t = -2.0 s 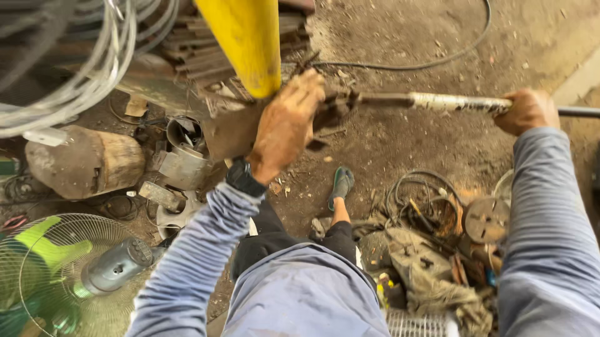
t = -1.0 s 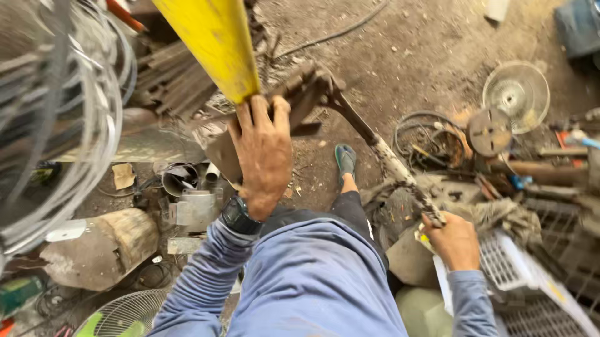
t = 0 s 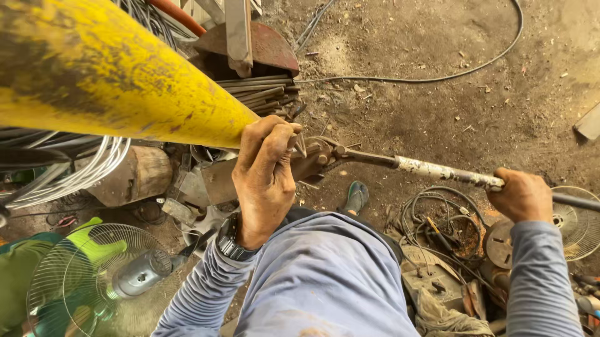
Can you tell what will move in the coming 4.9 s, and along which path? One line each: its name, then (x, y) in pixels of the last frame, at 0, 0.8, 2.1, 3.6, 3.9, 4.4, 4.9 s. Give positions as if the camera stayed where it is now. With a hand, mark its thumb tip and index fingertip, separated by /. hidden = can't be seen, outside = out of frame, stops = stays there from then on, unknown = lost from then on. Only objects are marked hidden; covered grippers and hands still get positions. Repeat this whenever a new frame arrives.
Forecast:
long metal bender lever with chipped white sleeve: (439, 171) (439, 128) (471, 143) (379, 245) (401, 244) (421, 229) (424, 232)
short steel rod: (300, 142) (351, 141) (335, 151) (312, 164) (309, 166) hidden hidden
left hand: (291, 143)/(294, 129) (381, 150)/(388, 131) (304, 155)/(310, 137) (312, 196)/(321, 197) (321, 198)/(330, 201) (268, 200)/(269, 199) (241, 240)/(240, 234)
right hand: (490, 184)/(498, 187) (494, 115)/(499, 121) (517, 169)/(518, 165) (391, 299)/(396, 303) (424, 287)/(425, 294) (443, 269)/(448, 278) (443, 273)/(449, 282)

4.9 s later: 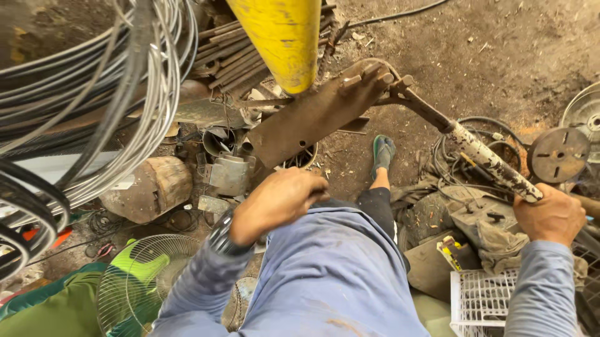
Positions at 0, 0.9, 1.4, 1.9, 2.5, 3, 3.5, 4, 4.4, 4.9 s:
long metal bender lever with chipped white sleeve: (487, 158) (476, 153) (474, 155) (485, 130) (486, 87) (489, 55) (482, 38) (480, 33) stops
bunch of short steel rods: hidden hidden hidden (228, 99) (355, 85) (347, 82) (347, 98) (352, 100) (357, 102) (360, 97)
left hand: (318, 199)/(313, 194) (258, 50)/(279, 36) (260, 48)/(270, 15) (213, 151)/(210, 116) (329, 117)/(340, 83) (336, 101)/(337, 84) (326, 111)/(337, 84) (329, 109)/(340, 80) (334, 108)/(348, 80) (337, 104)/(351, 75)
right hand: (523, 193)/(531, 200) (521, 181)/(522, 191) (516, 181)/(524, 190) (539, 148)/(546, 161) (549, 93)/(554, 93) (558, 44)/(560, 47) (549, 14)/(550, 19) (546, 4)/(547, 7) (545, 0)/(548, 7) (542, 5)/(542, 7)

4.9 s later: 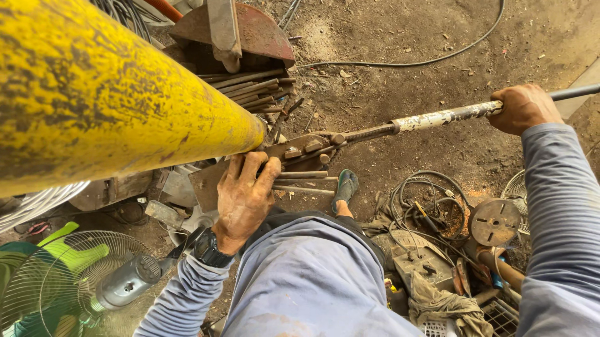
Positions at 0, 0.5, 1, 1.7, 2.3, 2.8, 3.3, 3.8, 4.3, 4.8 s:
long metal bender lever with chipped white sleeve: (440, 117) (443, 124) (446, 125) (463, 119) (354, 266) (413, 227) (435, 152) (431, 118) (426, 102) (434, 105)
bunch of short steel rods: (286, 180) (288, 180) (282, 186) (289, 178) (279, 175) (313, 183) (321, 144) (360, 150) (384, 149) (324, 147)
left hand: (267, 178)/(279, 161) (273, 190)/(277, 164) (266, 185)/(275, 164) (274, 174)/(274, 166) (261, 171)/(265, 166) (290, 179)/(304, 159) (305, 140)/(312, 110) (333, 150)/(352, 122) (361, 151)/(375, 126) (321, 153)/(321, 129)
right hand: (493, 112)/(493, 113) (493, 122)/(493, 112) (492, 126)/(492, 118) (507, 130)/(508, 131) (346, 327)/(354, 334) (437, 267)/(444, 269) (490, 158)/(496, 165) (489, 108)/(492, 115) (480, 89)/(484, 92) (489, 93)/(486, 91)

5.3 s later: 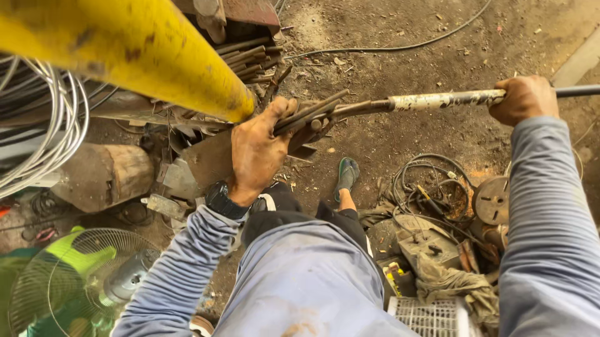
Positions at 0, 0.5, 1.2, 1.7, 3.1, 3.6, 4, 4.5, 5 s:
long metal bender lever with chipped white sleeve: (439, 100) (420, 188) (358, 224) (362, 223) (443, 132) (425, 82) (422, 78) (424, 77) (427, 81)
bunch of short steel rods: (296, 117) (283, 127) (241, 163) (229, 119) hidden (275, 143) (269, 147) (273, 128) (274, 121)
left hand: (291, 122)/(290, 103) (281, 129)/(280, 114) (247, 159)/(245, 147) (251, 125)/(263, 135) (259, 184)/(271, 170) (263, 147)/(276, 118) (260, 140)/(266, 109) (262, 137)/(266, 109) (261, 131)/(267, 112)
right hand: (494, 102)/(494, 93) (452, 228)/(457, 230) (363, 271)/(370, 281) (363, 286)/(370, 289) (487, 139)/(497, 148) (474, 66)/(482, 70) (473, 60)/(479, 64) (473, 59)/(475, 60) (476, 71)/(474, 66)

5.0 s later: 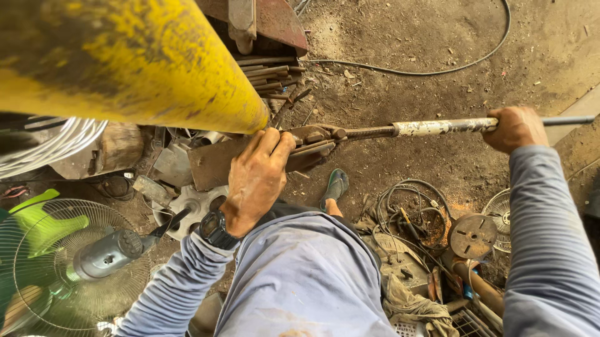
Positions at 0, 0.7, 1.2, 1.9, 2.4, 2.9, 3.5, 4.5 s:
long metal bender lever with chipped white sleeve: (439, 126) (422, 207) (329, 246) (423, 184) (426, 141) (430, 132) (437, 127) (436, 110)
bunch of short steel rods: (295, 150) (292, 152) (262, 156) (285, 147) (313, 134) (324, 124) (378, 132) (312, 123)
left hand: (279, 155)/(291, 140) (275, 145)/(285, 138) (242, 155)/(249, 141) (284, 140)/(294, 110) (286, 137)/(313, 97) (297, 127)/(329, 82) (376, 126)/(388, 103) (309, 131)/(311, 99)
right hand: (486, 130)/(485, 124) (441, 253)/(449, 252) (320, 299)/(324, 308) (469, 208)/(470, 221) (482, 149)/(484, 160) (488, 139)/(488, 142) (496, 122)/(498, 131) (489, 106)/(487, 109)

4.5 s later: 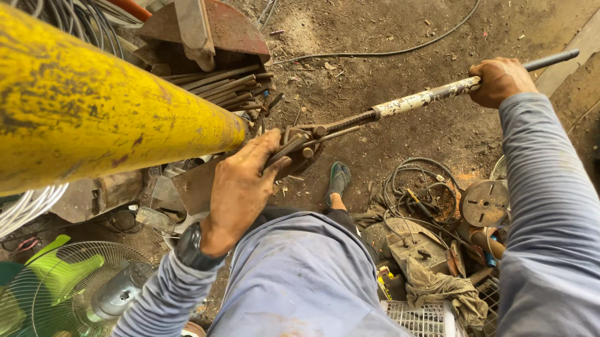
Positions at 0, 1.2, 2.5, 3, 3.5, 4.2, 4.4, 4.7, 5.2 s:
long metal bender lever with chipped white sleeve: (422, 98) (436, 143) (381, 233) (414, 203) (421, 185) (410, 107) stops
bunch of short steel rods: (285, 151) (281, 170) (275, 192) (279, 216) (271, 210) (277, 164) (279, 164) (260, 179) (269, 167)
left hand: (285, 158)/(279, 127) (272, 169)/(273, 152) (293, 203)/(294, 194) (267, 217)/(266, 217) (261, 218)/(267, 207) (275, 171)/(283, 155) (273, 177)/(284, 152) (261, 171)/(262, 145) (261, 170)/(269, 143)
right hand: (476, 86)/(474, 88) (489, 163)/(491, 152) (402, 271)/(409, 269) (445, 229)/(451, 232) (460, 203)/(463, 204) (462, 96)/(464, 96) (460, 92)/(462, 93) (467, 91)/(470, 94) (466, 88)/(469, 92)

